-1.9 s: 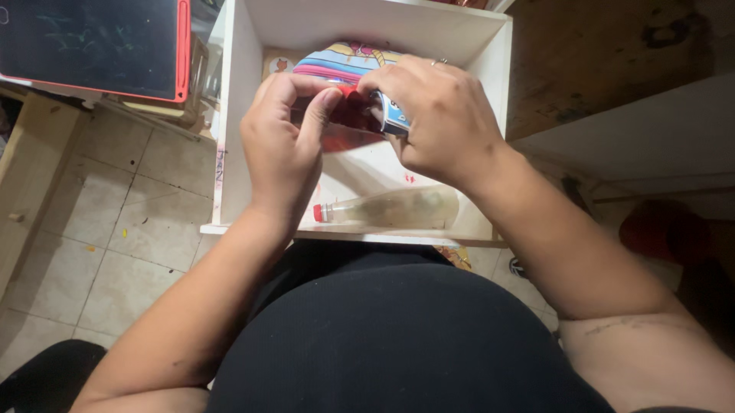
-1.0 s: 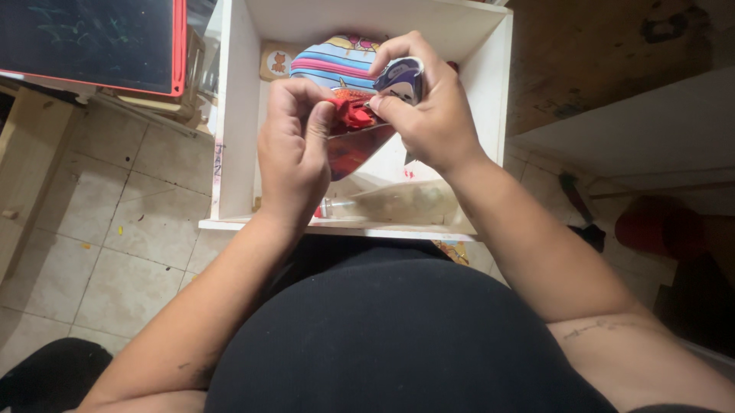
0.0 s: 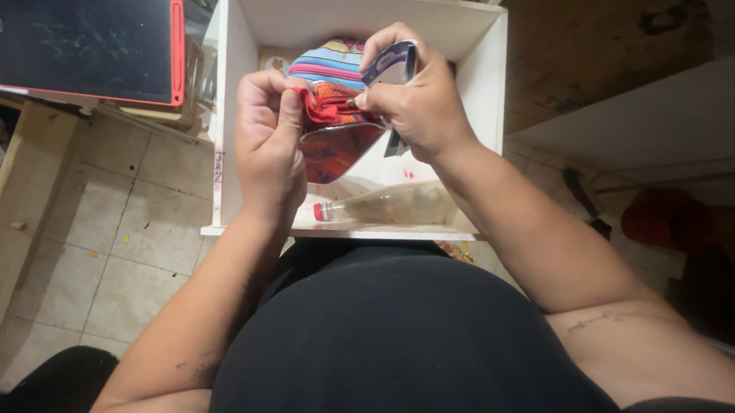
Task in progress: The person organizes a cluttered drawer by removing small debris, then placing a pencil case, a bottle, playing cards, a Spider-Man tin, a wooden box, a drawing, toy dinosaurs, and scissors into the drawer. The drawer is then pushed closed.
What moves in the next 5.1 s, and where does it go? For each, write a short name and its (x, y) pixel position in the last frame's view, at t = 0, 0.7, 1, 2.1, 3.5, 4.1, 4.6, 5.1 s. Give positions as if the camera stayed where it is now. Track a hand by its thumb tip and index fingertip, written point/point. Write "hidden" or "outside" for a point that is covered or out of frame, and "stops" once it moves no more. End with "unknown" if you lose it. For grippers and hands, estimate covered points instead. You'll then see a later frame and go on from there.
red Spider-Man pencil case: (335, 135) (277, 84) (303, 110) (365, 148) (392, 165) stops
stack of assorted cards: (394, 75) (422, 87) (371, 112) (378, 138) (429, 105) (404, 77) (623, 123) (528, 108)
red-framed drawing tablet: (88, 46) (88, 46) (88, 46) (88, 46) (103, 67) (228, 81) (355, 99) (346, 90)
striped unicorn pouch: (333, 64) (333, 64) (333, 64) (333, 64) (333, 64) (363, 95) (561, 112) (499, 111)
left hand: (289, 91)/(288, 87) (161, 63)/(173, 36) (215, 69)/(227, 49) (248, 79)/(221, 42) (113, 83)/(115, 98) (124, 41)/outside (301, 54)/(295, 26) (322, 49)/(318, 30)
right hand: (357, 99)/(367, 64) (388, 127)/(385, 60) (346, 153)/(333, 86) (396, 168)/(350, 112) (409, 123)/(411, 100) (406, 90)/(402, 69) (570, 119)/(613, 93) (490, 120)/(511, 93)

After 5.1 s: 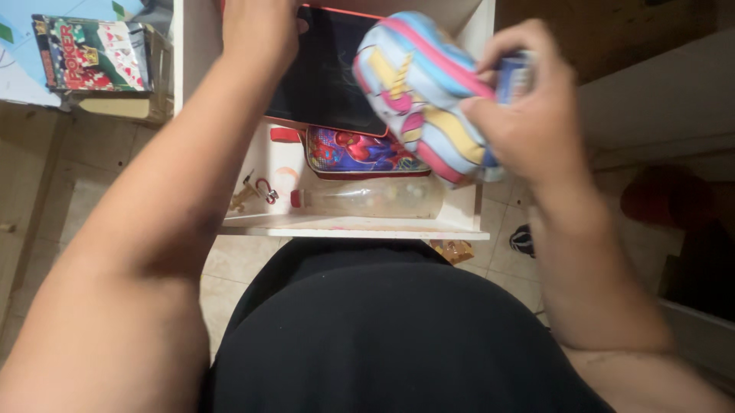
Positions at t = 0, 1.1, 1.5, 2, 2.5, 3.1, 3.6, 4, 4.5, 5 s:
red Spider-Man pencil case: (365, 153) (384, 132) (385, 136) (438, 85) (424, 43) (433, 93) (431, 63) (384, 68) stops
stack of assorted cards: (512, 86) (358, 45) (403, 108) (462, 77) (496, 56) (391, 68) (468, 90) (424, 121) (407, 145) (370, 97)
red-framed drawing tablet: (322, 71) (325, 104) stops
striped unicorn pouch: (427, 98) (318, 48) (311, 45) stops
poker set box: (94, 54) (94, 54) (94, 54) (94, 54) (94, 54) (94, 54) (94, 54) (94, 54) (122, 30) (204, 87)
left hand: (298, 27)/(292, 5) (337, 131)/(307, 134) (340, 151)/(324, 130) (298, 127)/(274, 71) (365, 200)/(372, 165) (390, 191)/(400, 173) (393, 169)/(390, 137) (176, 68)/(116, 37) (189, 66)/(67, 23) (287, 156)/(260, 25)
right hand: (471, 101)/(490, 68) (350, 55)/(348, 28) (414, 136)/(412, 104) (467, 105)/(465, 64) (445, 93)/(452, 66) (392, 102)/(434, 30) (420, 120)/(411, 91) (402, 114)/(394, 90) (399, 149)/(384, 122) (320, 92)/(323, 88)

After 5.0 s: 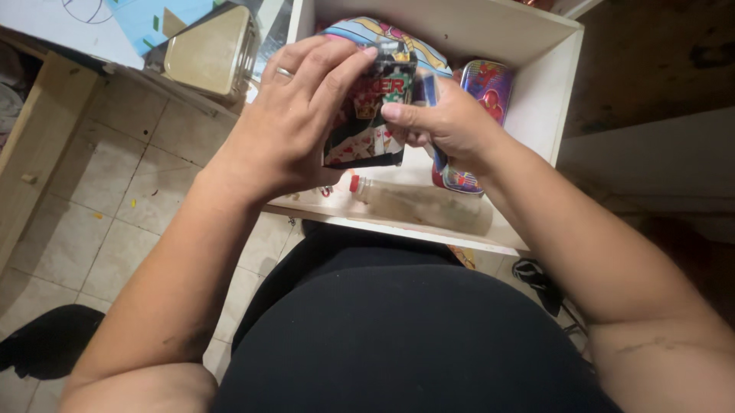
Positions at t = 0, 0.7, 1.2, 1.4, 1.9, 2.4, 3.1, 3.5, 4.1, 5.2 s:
stack of assorted cards: (434, 120) (363, 154) (382, 119) (410, 118) (440, 129) (464, 122) (423, 143) (429, 141) (425, 135) (444, 135)
poker set box: (373, 112) (326, 167) (318, 175) stops
tan plastic case with handle: (209, 50) (228, 54) (236, 52) (286, 82) (367, 132) (390, 134) (387, 174) (385, 167) (385, 171) (372, 145)
left hand: (348, 167)/(367, 44) (250, 87)/(175, 72) (235, 99)/(203, 66) (280, 143)/(210, 51) (358, 164)/(342, 102) (377, 150)/(364, 128) (390, 164)/(382, 141) (377, 156)/(370, 165) (380, 150)/(374, 156) (322, 113)/(330, 124)
right hand: (388, 109)/(386, 104) (345, 173)/(368, 166) (362, 143)/(362, 128) (387, 98)/(361, 87) (395, 168)/(396, 111) (409, 157)/(431, 92) (404, 147)/(400, 140) (403, 147)/(401, 144) (402, 141)/(406, 134) (424, 146)/(422, 139)

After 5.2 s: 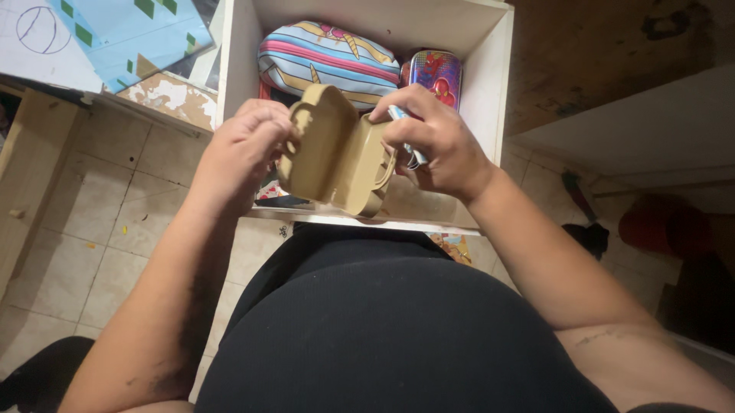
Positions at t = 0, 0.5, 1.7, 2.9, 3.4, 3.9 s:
stack of assorted cards: (405, 135) (418, 107) (335, 99) (338, 100) (331, 99) hidden
four of spades playing card: hidden (387, 189) (330, 203) (324, 95) (320, 104) hidden
tan plastic case with handle: (336, 151) (311, 114) (293, 87) (284, 89) (298, 89) (290, 103)
left hand: (286, 124)/(296, 134) (256, 112)/(270, 103) (204, 108)/(211, 89) (181, 113)/(190, 93) (237, 109)/(250, 98) (330, 143)/(221, 67)
right hand: (388, 148)/(384, 141) (421, 91)/(429, 55) (350, 79)/(359, 57) (382, 77)/(391, 40) (366, 118)/(370, 69) (368, 105)/(335, 90)

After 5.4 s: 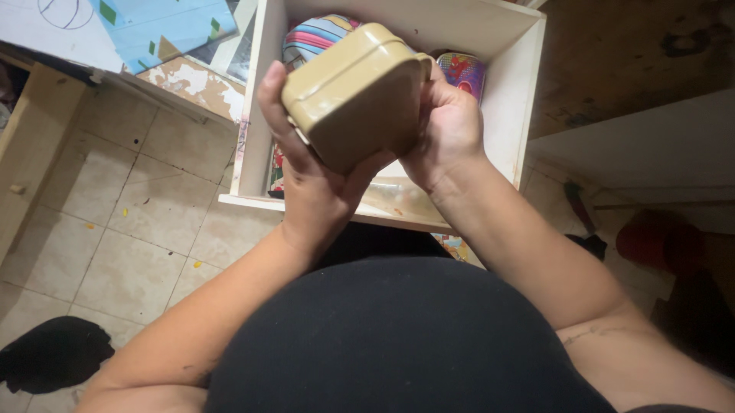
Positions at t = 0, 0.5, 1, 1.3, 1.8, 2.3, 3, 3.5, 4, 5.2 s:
tan plastic case with handle: (354, 101) (312, 70) (330, 128) (318, 146) stops
blue paper with green diamonds: (161, 25) (161, 25) (161, 25) (161, 25) (161, 38) (101, 44) (460, 105) (455, 134) (451, 132) hidden
white paper with ball drawing: (57, 25) (57, 25) (57, 25) (57, 25) (57, 25) (57, 25) (105, 32) (111, 50) (159, 35) (441, 118)
left hand: (394, 151)/(278, 82) (346, 107)/(220, 15) (161, 89)/(158, 87) (145, 75)/(128, 85) (177, 79)/(158, 83) (152, 113)/(115, 116) (130, 62)/(123, 90) (118, 90)/(118, 91) (151, 122)/(129, 108) (376, 224)/(371, 199)
right hand: (414, 91)/(399, 58) (366, 88)/(387, 17) (343, 116)/(346, 95) (326, 134)/(339, 107) (327, 140)/(329, 109) (312, 110)/(316, 58) (485, 102)/(477, 75) (477, 98)/(474, 67) (431, 98)/(436, 56) (455, 130)/(431, 82)

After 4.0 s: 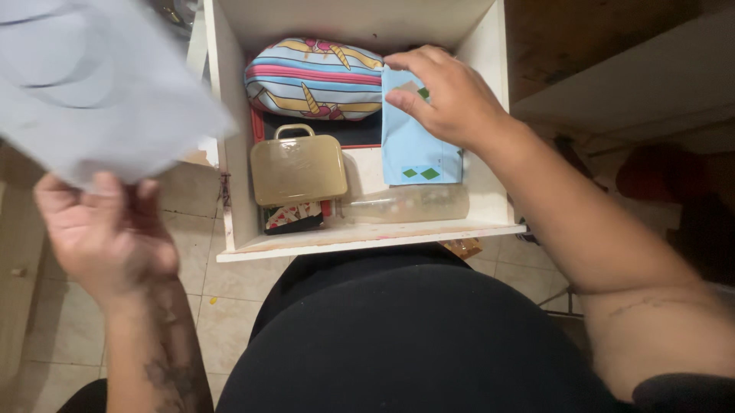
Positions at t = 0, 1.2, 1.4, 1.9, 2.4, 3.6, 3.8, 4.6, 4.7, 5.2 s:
white paper with ball drawing: (98, 80) (416, 117) (379, 139) hidden hidden hidden hidden hidden hidden outside
left hand: (102, 173)/(77, 162) (351, 242)/(341, 218) (286, 282)/(273, 276) outside outside outside outside outside outside outside
right hand: (391, 100)/(390, 56) (430, 125)/(397, 80) (394, 159)/(362, 108) outside outside outside outside outside outside outside

